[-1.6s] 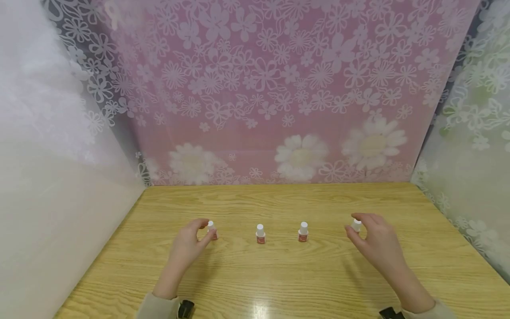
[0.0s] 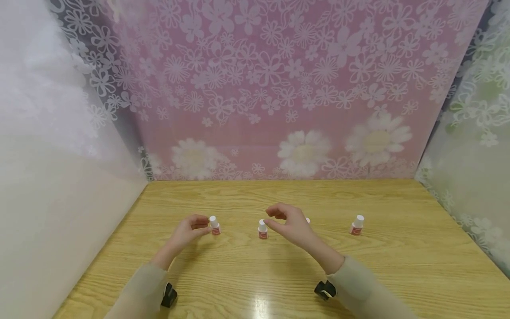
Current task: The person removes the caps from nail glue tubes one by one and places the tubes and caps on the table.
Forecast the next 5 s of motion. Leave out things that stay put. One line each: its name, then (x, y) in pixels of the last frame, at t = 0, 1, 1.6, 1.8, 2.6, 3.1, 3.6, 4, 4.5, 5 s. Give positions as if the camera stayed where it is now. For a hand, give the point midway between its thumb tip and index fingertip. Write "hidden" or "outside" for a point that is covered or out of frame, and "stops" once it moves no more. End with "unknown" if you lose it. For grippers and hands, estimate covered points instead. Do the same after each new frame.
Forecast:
left hand: (216, 223) (224, 228) stops
right hand: (270, 217) (231, 211) (223, 214) (222, 214) (218, 216) (216, 222) stops

